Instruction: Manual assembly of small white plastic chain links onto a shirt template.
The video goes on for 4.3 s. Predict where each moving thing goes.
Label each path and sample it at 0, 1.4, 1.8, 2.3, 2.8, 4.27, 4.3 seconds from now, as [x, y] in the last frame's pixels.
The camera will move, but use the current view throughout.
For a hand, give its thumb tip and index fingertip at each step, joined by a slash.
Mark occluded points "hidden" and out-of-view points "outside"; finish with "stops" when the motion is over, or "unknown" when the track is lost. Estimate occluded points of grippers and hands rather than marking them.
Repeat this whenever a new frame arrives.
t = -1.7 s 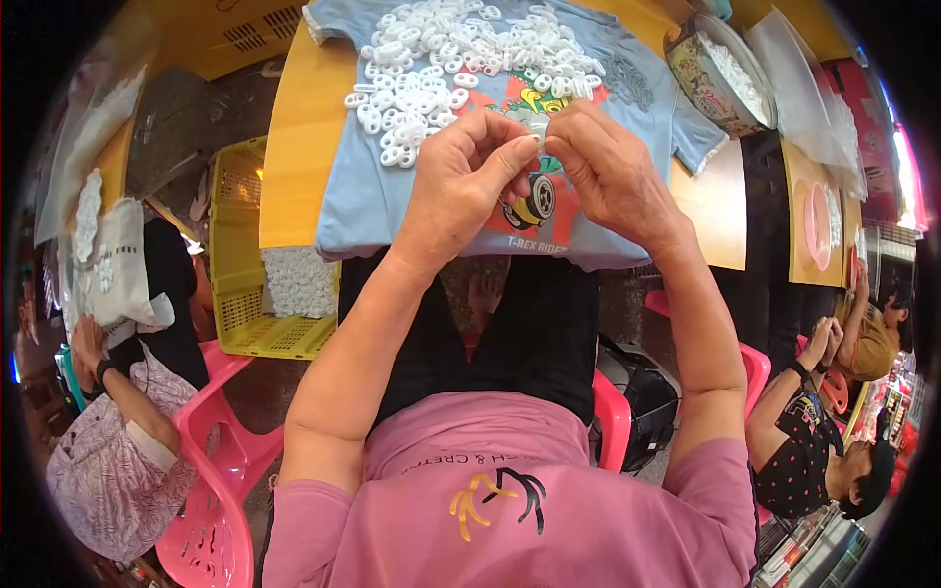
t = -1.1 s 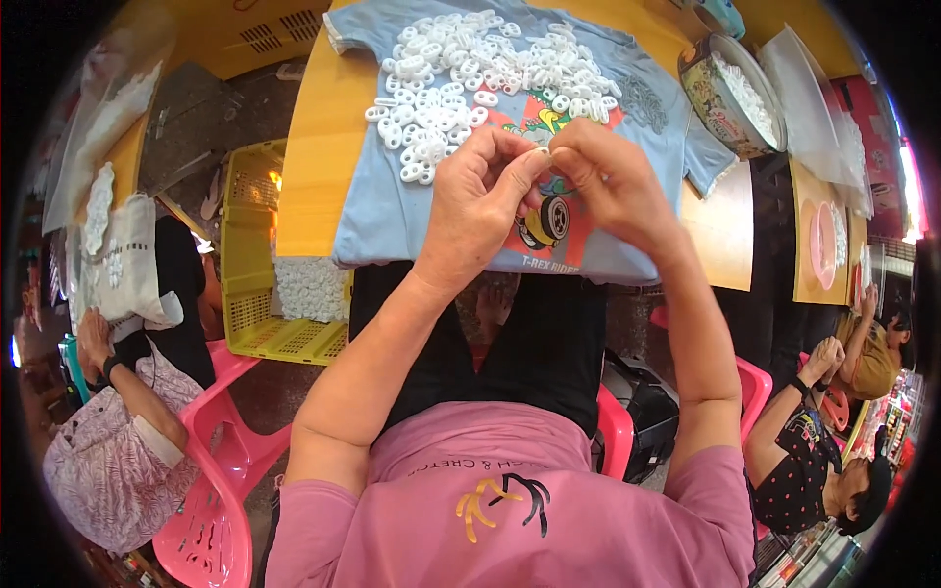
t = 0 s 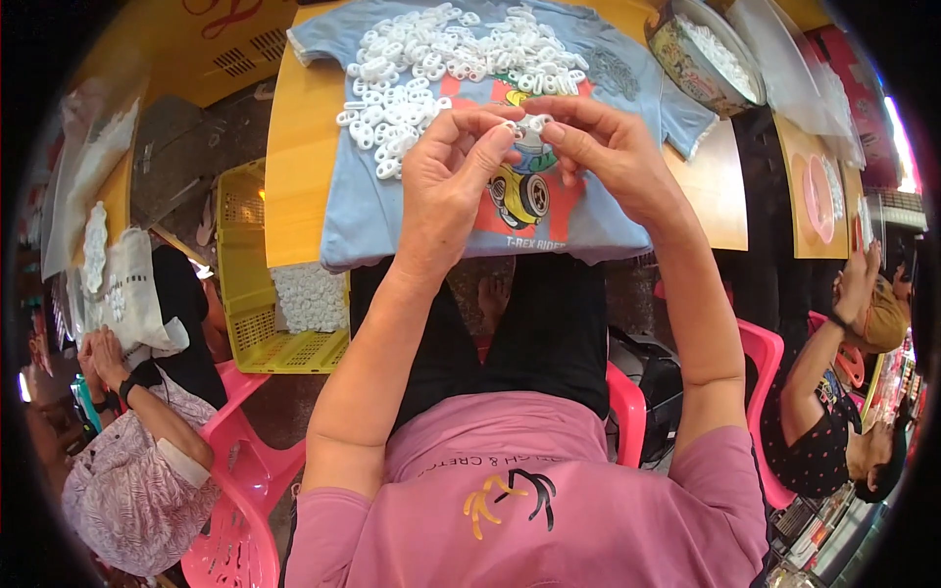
white plastic link: [513, 129] [511, 127] [512, 126] [512, 127] [507, 118] [363, 263] [322, 268]
white plastic link: [538, 123] [538, 120] [535, 121] [523, 121] [514, 115] [371, 262] [329, 265]
left hand: [505, 131]/[506, 124] [507, 132]/[507, 131] [508, 129]/[509, 133] [507, 132]/[509, 134] [499, 124]/[500, 123] [368, 281]/[395, 228] [337, 281]/[354, 226]
right hand: [547, 131]/[527, 111] [558, 126]/[539, 106] [548, 131]/[538, 106] [537, 135]/[529, 110] [522, 126]/[515, 104] [473, 210]/[449, 130] [472, 193]/[446, 127]

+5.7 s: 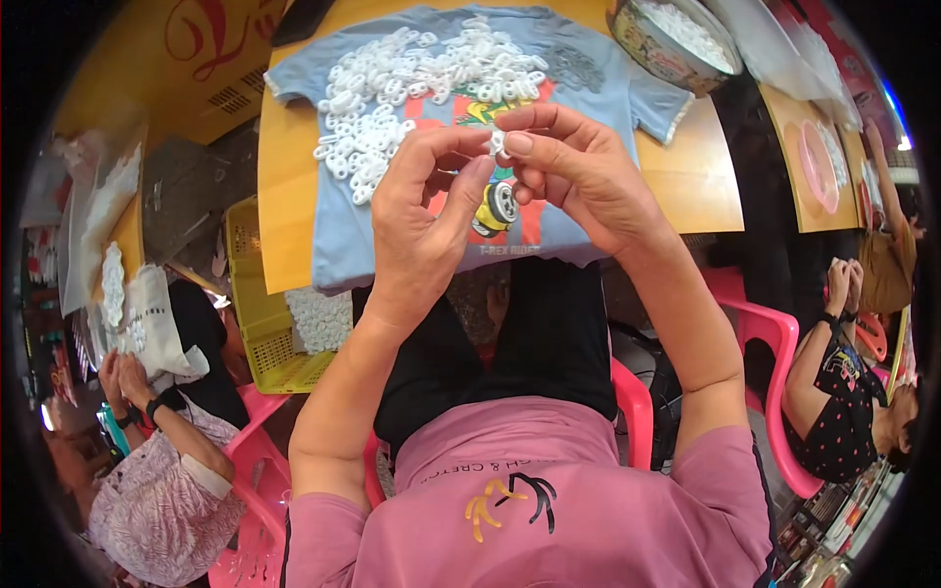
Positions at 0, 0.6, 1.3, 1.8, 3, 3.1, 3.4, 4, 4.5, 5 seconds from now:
white plastic link: [497, 144] [515, 173] [527, 177] [512, 166] [501, 154] stops
small metal spring: hidden hidden hidden hidden hidden hidden [579, 111] [513, 143] stops
left hand: [480, 165]/[483, 141] [509, 183]/[506, 167] [520, 193]/[523, 167] [502, 169]/[508, 162] [490, 161]/[498, 153] stops
right hand: [520, 136]/[500, 123] [529, 186]/[526, 181] [538, 177]/[550, 177] [591, 97]/[582, 90] [595, 112]/[594, 107] [596, 110]/[593, 104] [592, 112]/[580, 105] [523, 133]/[513, 139] [524, 132]/[515, 137] [516, 134]/[514, 133]

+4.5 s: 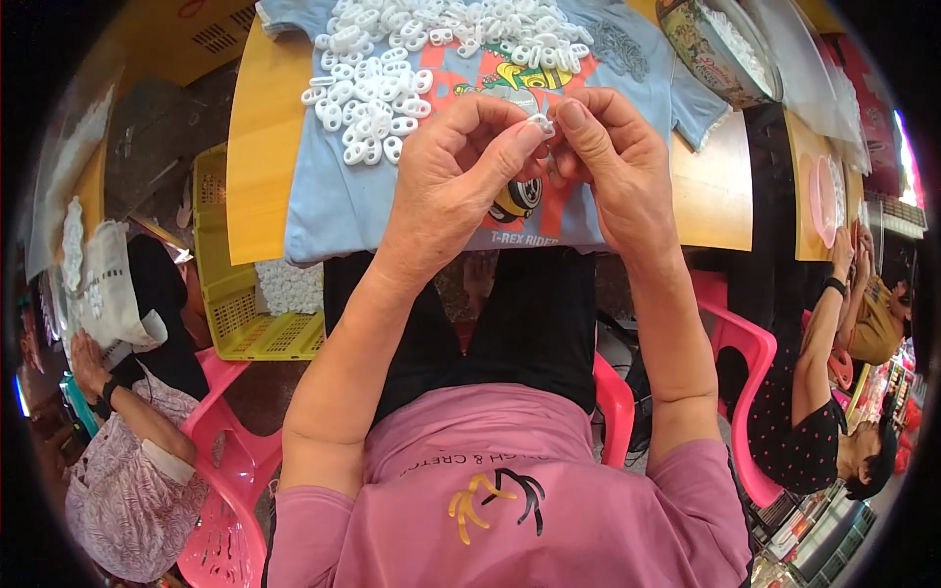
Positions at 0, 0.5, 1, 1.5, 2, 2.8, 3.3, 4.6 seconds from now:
white plastic link: [540, 125] [535, 119] [531, 117] hidden hidden [525, 111] [533, 125] [525, 111]
right hand: [570, 107]/[553, 110] [562, 108]/[553, 105] [552, 106]/[546, 102] [562, 102]/[548, 108] [554, 102]/[544, 104] [581, 103]/[559, 99] [554, 123]/[564, 117] [551, 96]/[553, 97]

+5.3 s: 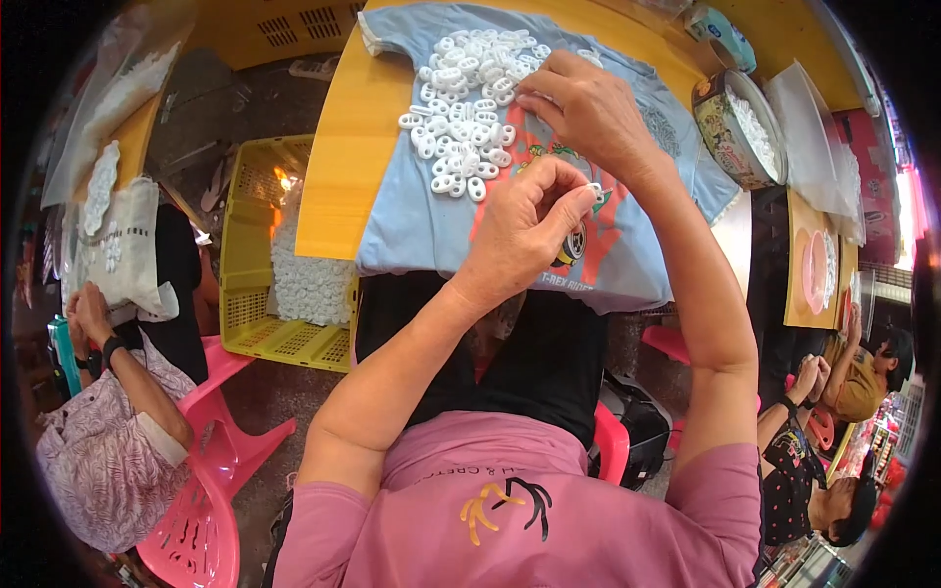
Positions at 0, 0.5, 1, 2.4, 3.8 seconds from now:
white plastic link: hidden hidden [592, 148] [603, 168] [602, 175]
left hand: [591, 196]/[585, 195] [592, 198]/[586, 198] [576, 183]/[575, 182] [579, 182]/[576, 180] [587, 186]/[577, 190]
right hand: [535, 101]/[532, 90] [522, 137]/[519, 122] [609, 149]/[589, 129] [617, 176]/[615, 163] [613, 185]/[615, 163]

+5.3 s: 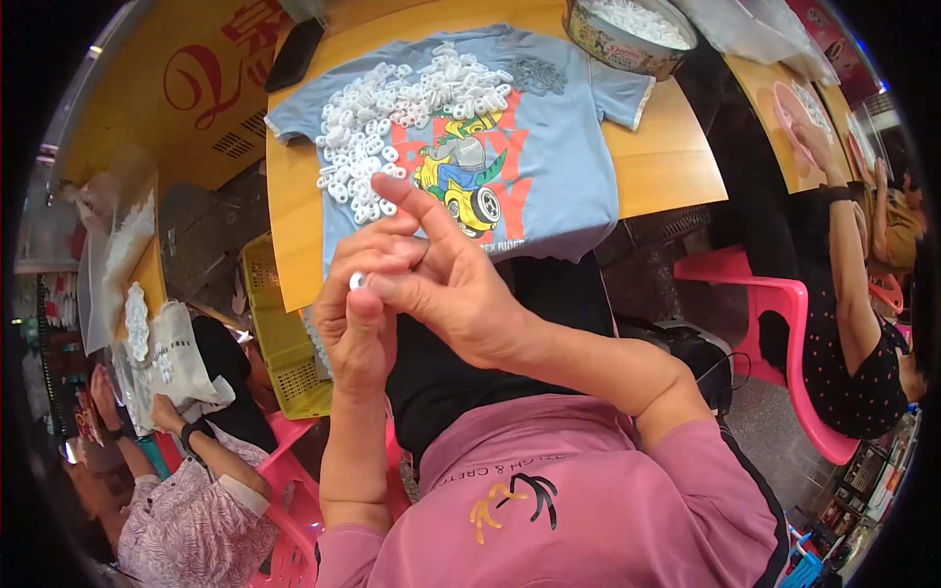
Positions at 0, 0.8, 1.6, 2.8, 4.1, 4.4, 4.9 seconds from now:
left hand: [358, 299]/[403, 260] [359, 335]/[367, 331] unknown
right hand: [377, 283]/[382, 183] [554, 110]/[554, 98] [548, 122]/[545, 111] [563, 137]/[556, 118] [549, 112]/[556, 107] [552, 113]/[554, 108] [547, 112]/[537, 110]

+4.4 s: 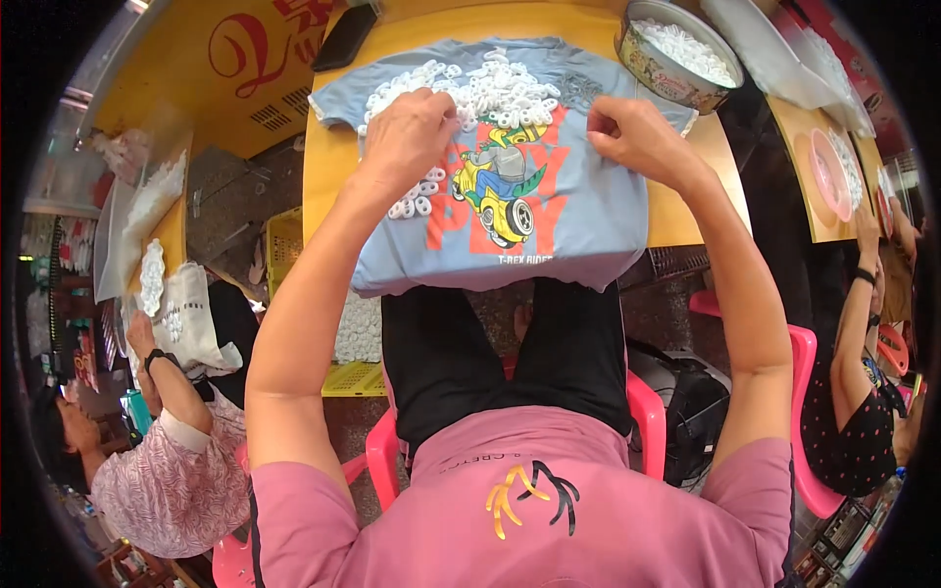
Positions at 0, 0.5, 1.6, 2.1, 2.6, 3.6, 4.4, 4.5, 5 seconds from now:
white plastic link: hidden [471, 139] [525, 146] [538, 157] [535, 159] [536, 147] stops
left hand: [450, 116]/[445, 114] [468, 138]/[464, 138] [515, 151]/[526, 141] [522, 148]/[530, 149] [527, 151]/[527, 151] [529, 150]/[528, 150] [526, 156]/[528, 155] [527, 156]/[529, 156] [521, 143]/[522, 148]
right hand: [596, 133]/[598, 128] [592, 132]/[582, 128] [574, 148]/[558, 139] [562, 146]/[547, 149] [558, 144]/[541, 152] [548, 143]/[538, 149] stops

